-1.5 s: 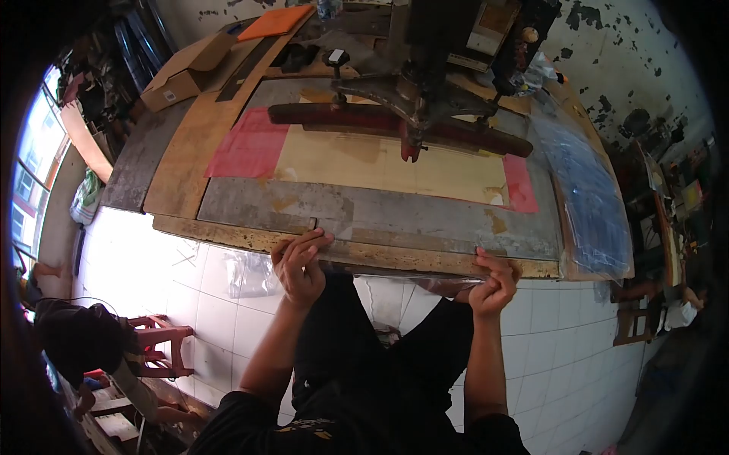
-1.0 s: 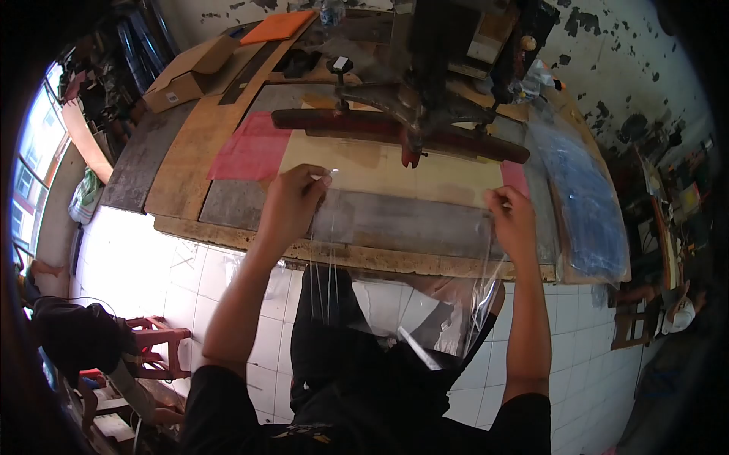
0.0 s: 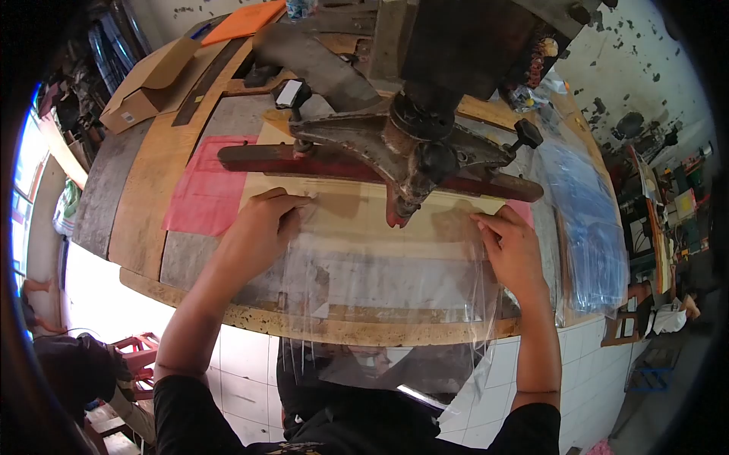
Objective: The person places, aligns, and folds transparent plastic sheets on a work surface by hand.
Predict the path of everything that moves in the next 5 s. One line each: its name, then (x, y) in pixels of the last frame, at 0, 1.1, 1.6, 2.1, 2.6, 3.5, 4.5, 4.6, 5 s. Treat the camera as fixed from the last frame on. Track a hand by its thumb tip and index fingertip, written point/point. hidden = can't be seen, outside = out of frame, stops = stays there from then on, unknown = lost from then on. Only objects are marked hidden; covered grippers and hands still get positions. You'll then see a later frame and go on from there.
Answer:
transparent plastic sheet: (390, 293) (383, 291) (385, 291) (387, 297) (391, 302) (393, 317) stops
left hand: (301, 212)/(307, 200) (301, 204)/(302, 192) (302, 203)/(301, 193) (301, 201)/(306, 186) (294, 277)/(294, 251) (286, 283)/(282, 265) stops
right hand: (482, 226)/(478, 217) (485, 217)/(477, 204) (485, 218)/(478, 206) (487, 219)/(481, 207) (508, 278)/(501, 262) (517, 289)/(507, 271) stops

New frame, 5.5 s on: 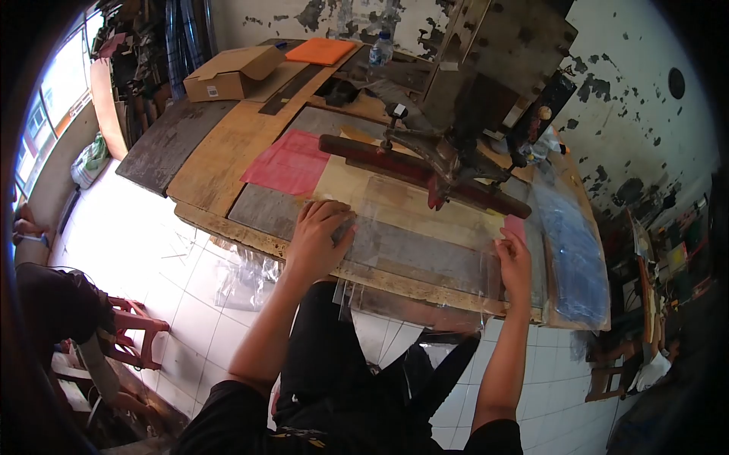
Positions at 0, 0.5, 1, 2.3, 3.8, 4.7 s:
transparent plastic sheet: (421, 266) (434, 290) (451, 298) (527, 314) (440, 341) (448, 366)
left hand: (353, 229)/(350, 215) (372, 245)/(365, 215) (381, 254)/(375, 217) (457, 356)/(456, 312) (422, 296)/(433, 303) (450, 342)/(461, 337)
right hand: (499, 242)/(503, 230) (524, 287)/(534, 269) (545, 306)/(555, 289) (593, 345)/(607, 317) (482, 344)/(485, 340) (457, 353)/(473, 328)

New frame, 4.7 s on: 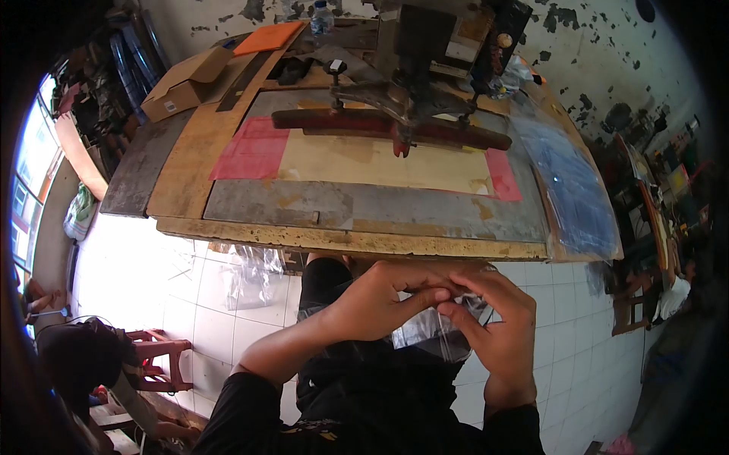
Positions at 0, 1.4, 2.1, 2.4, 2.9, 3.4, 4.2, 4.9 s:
transparent plastic sheet: (439, 323) (427, 295) (403, 266) (403, 263) (401, 264) stops
left hand: (436, 296)/(449, 288) (346, 269)/(336, 254) (345, 210)/(343, 186) (341, 206)/(342, 188) (336, 203)/(337, 189) (329, 202)/(328, 193) (335, 205)/(334, 189) (335, 207)/(336, 190)
right hand: (444, 307)/(457, 275) (525, 264)/(526, 258) (491, 216)/(487, 215) (492, 218)/(488, 216) (492, 222)/(488, 219) (480, 228)/(478, 224) (489, 222)/(488, 215) (489, 221)/(488, 223)

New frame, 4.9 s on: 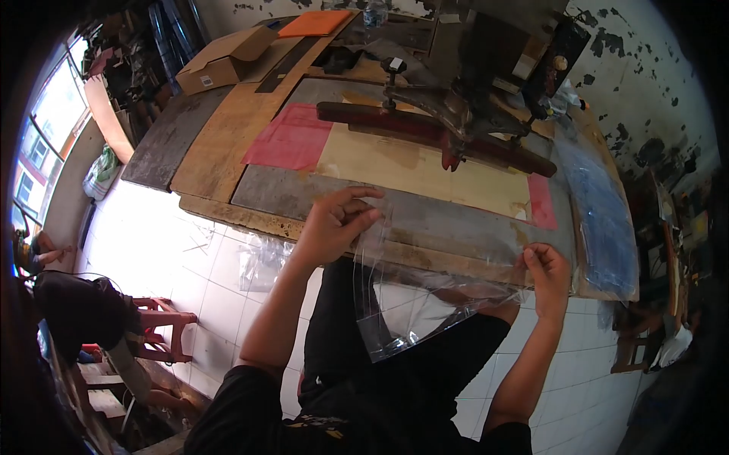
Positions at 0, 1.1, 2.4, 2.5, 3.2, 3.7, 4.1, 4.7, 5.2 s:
transparent plastic sheet: (431, 279) (436, 278) (444, 235) (444, 235) (439, 224) (442, 218) stops
left hand: (376, 214)/(378, 196) (377, 182)/(377, 170) (377, 194)/(391, 172) (372, 191)/(389, 172) (369, 181)/(385, 165) (372, 178)/(388, 162) (375, 173)/(390, 161) stops
right hand: (526, 250)/(524, 251) (519, 210)/(520, 209) (503, 212)/(503, 191) (501, 215)/(502, 191) (500, 208)/(500, 180) stops

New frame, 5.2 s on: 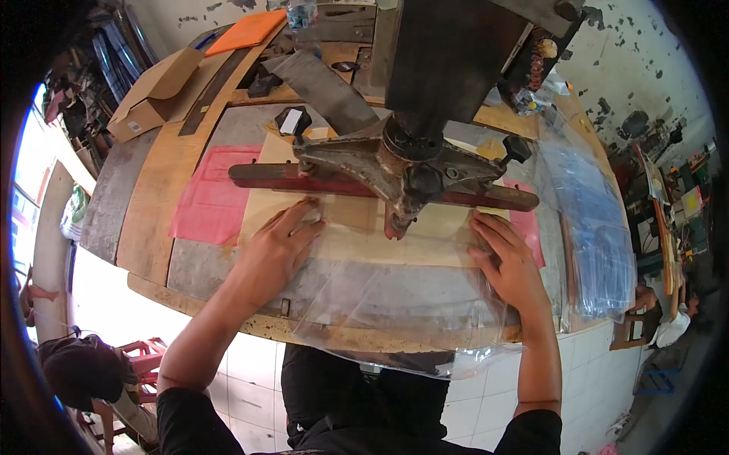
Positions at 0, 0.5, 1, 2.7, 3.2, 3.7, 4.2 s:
transparent plastic sheet: (401, 290) (401, 292) (397, 302) (397, 296) (397, 305) (398, 298) (407, 336)
left hand: (307, 244)/(320, 225) (298, 274)/(303, 249) (293, 281)/(296, 256) unknown
right hand: (474, 256)/(476, 224) (486, 276)/(490, 246) (507, 291)/(499, 259) (514, 297)/(503, 269) (513, 296)/(503, 270) (506, 254)/(508, 234) (528, 292)/(536, 270)

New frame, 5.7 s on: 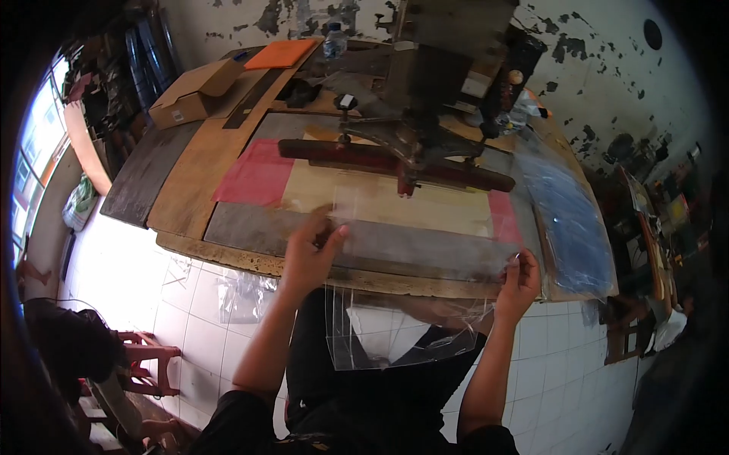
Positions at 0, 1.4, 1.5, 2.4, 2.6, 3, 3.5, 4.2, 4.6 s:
transparent plastic sheet: (412, 284) (407, 318) (406, 320) (403, 330) (413, 334) (416, 341) stops
left hand: (349, 235)/(342, 215) (433, 331)/(433, 321) (430, 330)/(432, 321) (432, 313)/(425, 314) (439, 330)/(435, 316) (424, 304)/(423, 298) (430, 316)/(438, 309) (441, 315)/(446, 307) (422, 312)/(423, 299)
right hand: (512, 258)/(518, 249) (444, 334)/(470, 299) (443, 337)/(467, 300) (426, 331)/(436, 296) (439, 324)/(446, 296) (445, 320)/(451, 301) (453, 318)/(459, 298) (457, 316)/(457, 300) (467, 306)/(466, 295)

